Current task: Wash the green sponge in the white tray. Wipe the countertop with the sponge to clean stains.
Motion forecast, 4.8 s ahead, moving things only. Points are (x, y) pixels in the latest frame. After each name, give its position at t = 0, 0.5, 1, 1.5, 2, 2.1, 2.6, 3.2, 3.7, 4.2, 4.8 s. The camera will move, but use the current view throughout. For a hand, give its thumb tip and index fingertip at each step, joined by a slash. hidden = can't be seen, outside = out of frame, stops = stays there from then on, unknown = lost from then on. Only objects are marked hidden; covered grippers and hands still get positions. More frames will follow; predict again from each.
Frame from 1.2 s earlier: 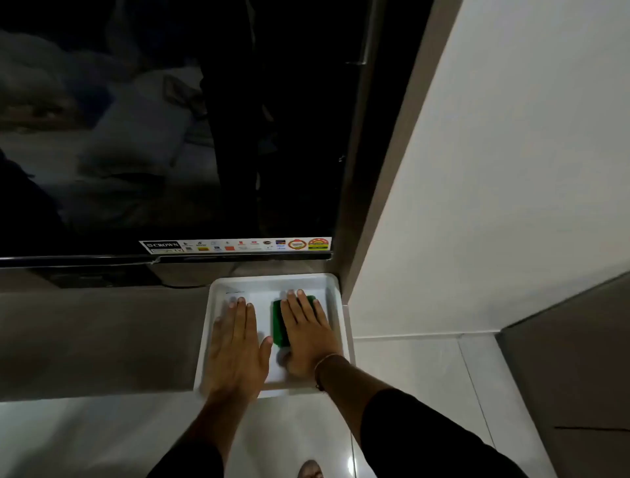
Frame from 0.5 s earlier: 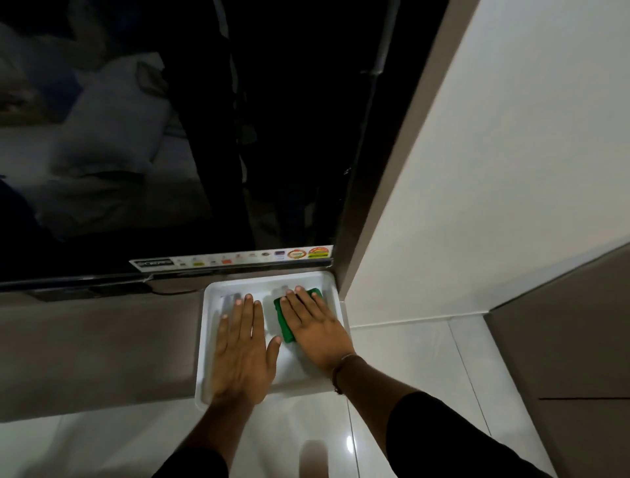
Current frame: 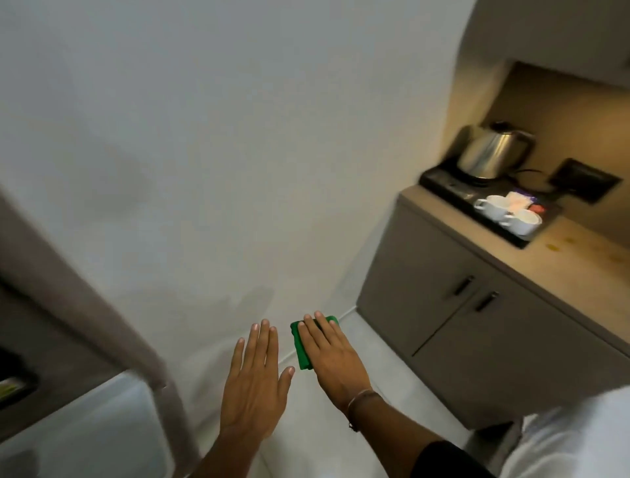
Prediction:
green sponge: (313, 341) (539, 309) outside outside outside outside outside outside (628, 266) (615, 258) (572, 236)
left hand: (292, 362)/(272, 330) (518, 311)/(502, 279) (581, 288)/(580, 264) (581, 287)/(576, 266) (579, 289)/(575, 268) (578, 288)/(575, 268) (579, 288)/(575, 267) stops
right hand: (318, 361)/(304, 323) (546, 324)/(545, 285) (624, 320)/outside (625, 308)/outside (615, 299)/(626, 284) (623, 310)/(626, 293) outside (628, 276)/outside (624, 277)/(623, 257) (613, 266)/(611, 248) (569, 244)/(562, 229)

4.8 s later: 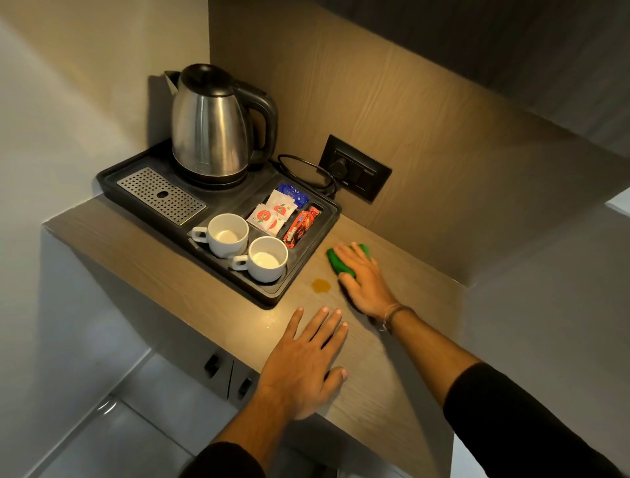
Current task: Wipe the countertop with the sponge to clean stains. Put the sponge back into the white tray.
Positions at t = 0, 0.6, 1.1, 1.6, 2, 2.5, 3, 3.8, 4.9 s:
green sponge: (348, 260) (349, 284) (343, 278) (333, 273) (365, 273) (388, 324) (401, 352) (391, 386) hidden
left hand: (347, 365)/(346, 320) (347, 366)/(346, 321) (347, 364)/(345, 321) (345, 364)/(344, 321) (345, 365)/(344, 322) (350, 373)/(352, 326) (344, 368)/(343, 322) (293, 419)/(282, 357) unknown
right hand: (343, 275)/(336, 249) (358, 299)/(335, 277) (349, 287)/(327, 271) (340, 287)/(318, 269) (366, 288)/(350, 264) (384, 348)/(377, 311) (396, 371)/(393, 331) (375, 404)/(379, 357) unknown

